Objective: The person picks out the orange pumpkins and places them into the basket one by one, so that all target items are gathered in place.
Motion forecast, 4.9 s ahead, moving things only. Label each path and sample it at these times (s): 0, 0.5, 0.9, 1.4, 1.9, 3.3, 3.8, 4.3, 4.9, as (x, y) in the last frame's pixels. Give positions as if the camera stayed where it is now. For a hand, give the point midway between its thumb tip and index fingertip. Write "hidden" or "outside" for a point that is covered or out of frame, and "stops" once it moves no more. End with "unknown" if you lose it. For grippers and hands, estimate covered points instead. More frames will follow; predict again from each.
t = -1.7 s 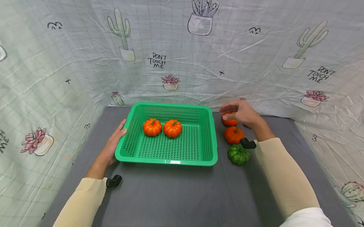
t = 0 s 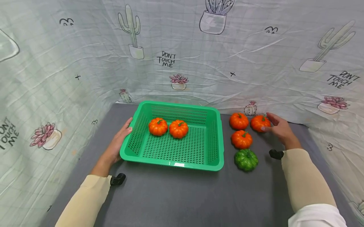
small orange pumpkin: (260, 124) (261, 125) (261, 126) (263, 126) (266, 124) (249, 123) (245, 122) (238, 122) (232, 121)
right hand: (264, 120) (261, 122) (262, 125) (263, 126) (266, 123) (251, 122) (247, 121) (240, 121) (233, 121)

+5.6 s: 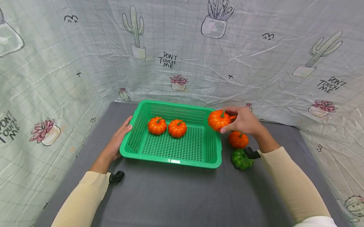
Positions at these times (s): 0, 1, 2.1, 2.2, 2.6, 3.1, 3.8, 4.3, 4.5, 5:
small orange pumpkin: (219, 120) (204, 122) (197, 125) (197, 125) (196, 127) (195, 129) (196, 131) stops
right hand: (219, 121) (204, 123) (196, 126) (195, 126) (195, 129) (194, 130) (193, 130) (219, 117) (232, 120) (242, 134)

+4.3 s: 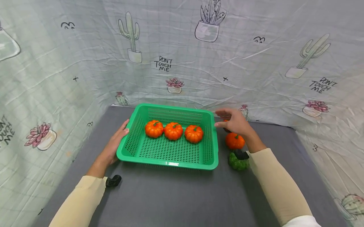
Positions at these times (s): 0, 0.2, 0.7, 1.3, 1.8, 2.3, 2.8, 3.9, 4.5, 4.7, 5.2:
small orange pumpkin: (235, 141) (235, 141) (235, 141) (234, 140) (234, 136) (233, 132) (229, 130) (214, 131) (205, 131) (203, 131) (196, 130)
right hand: (214, 119) (228, 121) (238, 135) (236, 139) (237, 135) (237, 131) (234, 129) (217, 130) (210, 131) (208, 131) (200, 131)

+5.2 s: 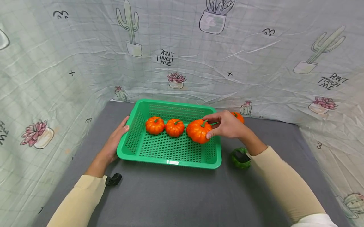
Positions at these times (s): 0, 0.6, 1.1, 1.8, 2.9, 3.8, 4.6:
small orange pumpkin: (200, 131) (191, 132) (184, 134) (174, 133) (160, 138) (156, 139) (153, 143)
right hand: (203, 129) (192, 129) (185, 131) (174, 130) (160, 135) (155, 136) (151, 140)

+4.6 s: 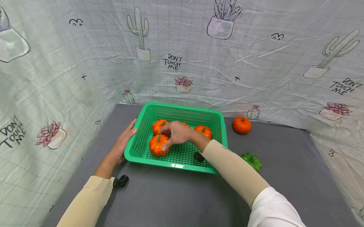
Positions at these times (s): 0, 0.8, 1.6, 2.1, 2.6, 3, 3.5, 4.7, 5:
right hand: (158, 143) (155, 145) (156, 145) (166, 132) (194, 113) (213, 107) (233, 106) (243, 121) (238, 120)

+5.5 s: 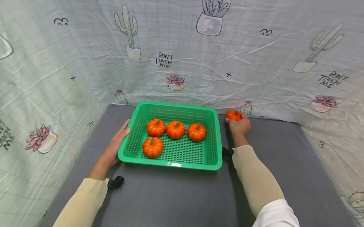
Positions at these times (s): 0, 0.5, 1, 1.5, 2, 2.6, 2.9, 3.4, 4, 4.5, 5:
small orange pumpkin: (234, 117) (234, 109) (232, 107) (227, 109) (220, 112) (208, 118) (203, 122) (196, 129) (191, 133) (185, 138) (182, 144)
right hand: (233, 115) (234, 107) (232, 106) (226, 108) (220, 111) (208, 118) (203, 122) (195, 127) (191, 134) (185, 139) (182, 144)

